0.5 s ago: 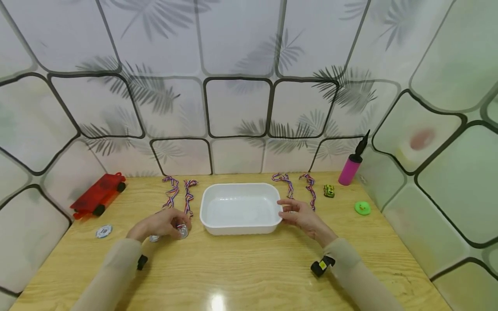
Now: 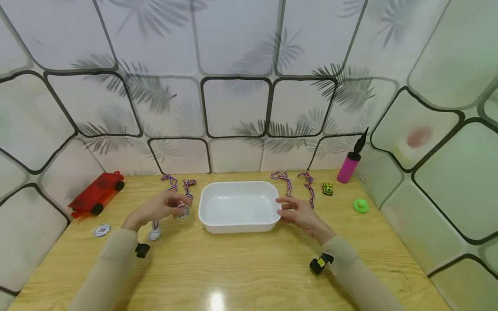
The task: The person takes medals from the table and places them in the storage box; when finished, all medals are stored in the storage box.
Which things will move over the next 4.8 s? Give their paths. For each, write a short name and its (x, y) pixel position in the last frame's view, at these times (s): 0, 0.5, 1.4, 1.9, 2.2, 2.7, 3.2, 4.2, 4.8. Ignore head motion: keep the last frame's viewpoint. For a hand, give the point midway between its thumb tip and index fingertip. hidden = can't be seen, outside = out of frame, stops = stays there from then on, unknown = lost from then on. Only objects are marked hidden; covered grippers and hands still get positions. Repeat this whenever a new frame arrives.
silver medal with striped ribbon: (184, 211) (182, 169) (192, 128) (225, 134) (241, 158) (246, 174) (251, 179) (260, 200) (257, 210)
left hand: (188, 209) (184, 167) (192, 128) (225, 134) (241, 158) (248, 173) (251, 177) (257, 199) (253, 210)

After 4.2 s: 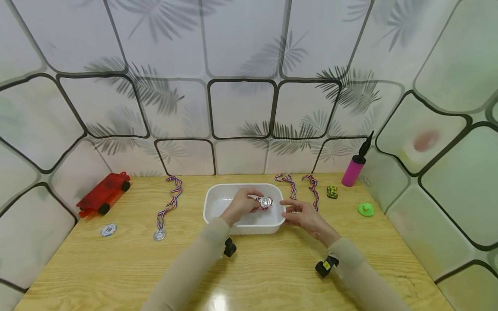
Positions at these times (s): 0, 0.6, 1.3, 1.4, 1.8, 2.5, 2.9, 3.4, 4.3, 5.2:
silver medal with striped ribbon: (265, 203) (263, 213) stops
left hand: (262, 202) (259, 213) (261, 212) (261, 212) (258, 206) (237, 198) (218, 199) (198, 207) (163, 221) (164, 234)

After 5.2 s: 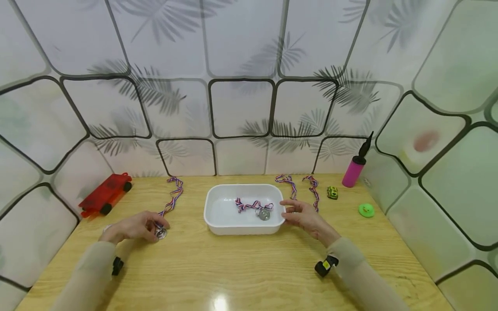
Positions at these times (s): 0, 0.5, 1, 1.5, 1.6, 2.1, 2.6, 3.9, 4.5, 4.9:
silver medal with striped ribbon: (160, 232) (162, 230) (167, 224) (172, 200) (173, 196) (177, 181) (176, 160) (213, 144) (234, 173) (240, 191)
left hand: (164, 233) (167, 234) (170, 220) (173, 199) (175, 195) (177, 180) (178, 160) (214, 145) (234, 174) (243, 192)

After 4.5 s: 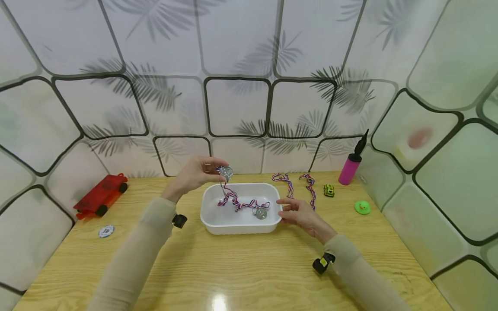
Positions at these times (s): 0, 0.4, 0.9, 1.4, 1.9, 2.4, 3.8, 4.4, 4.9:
silver medal with striped ribbon: (226, 173) (232, 190) (240, 196) (243, 200) (246, 203) stops
left hand: (227, 174) (236, 191) (240, 194) (244, 199) (244, 201) (244, 195) (215, 194) (201, 198) (201, 203)
right hand: (277, 208) (278, 208) (277, 207) (276, 207) (276, 206) (277, 207) (286, 207) (307, 206) (308, 218)

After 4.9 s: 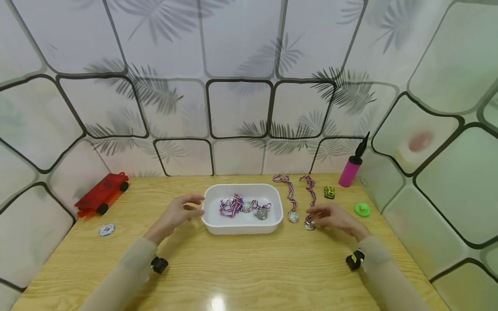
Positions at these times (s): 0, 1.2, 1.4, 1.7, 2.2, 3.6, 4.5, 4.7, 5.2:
silver medal with striped ribbon: (310, 223) (310, 226) (311, 225) (312, 223) (312, 198) (295, 160) (272, 151) (267, 153) (250, 171)
right hand: (310, 217) (308, 226) (309, 226) (309, 222) (311, 199) (294, 160) (272, 151) (265, 154) (249, 172)

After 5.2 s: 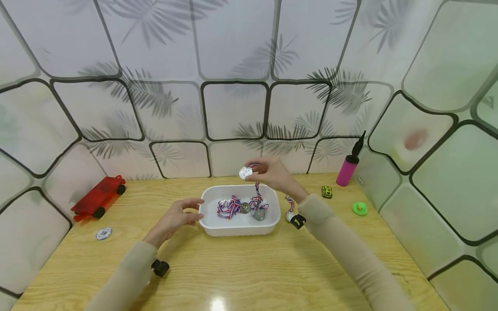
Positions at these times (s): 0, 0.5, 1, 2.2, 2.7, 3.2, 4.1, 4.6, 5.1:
silver medal with striped ribbon: (246, 173) (235, 188) (226, 198) (228, 207) (228, 210) stops
right hand: (245, 174) (234, 189) (225, 197) (231, 205) (229, 209) (231, 206) (254, 193) (271, 194) (289, 202)

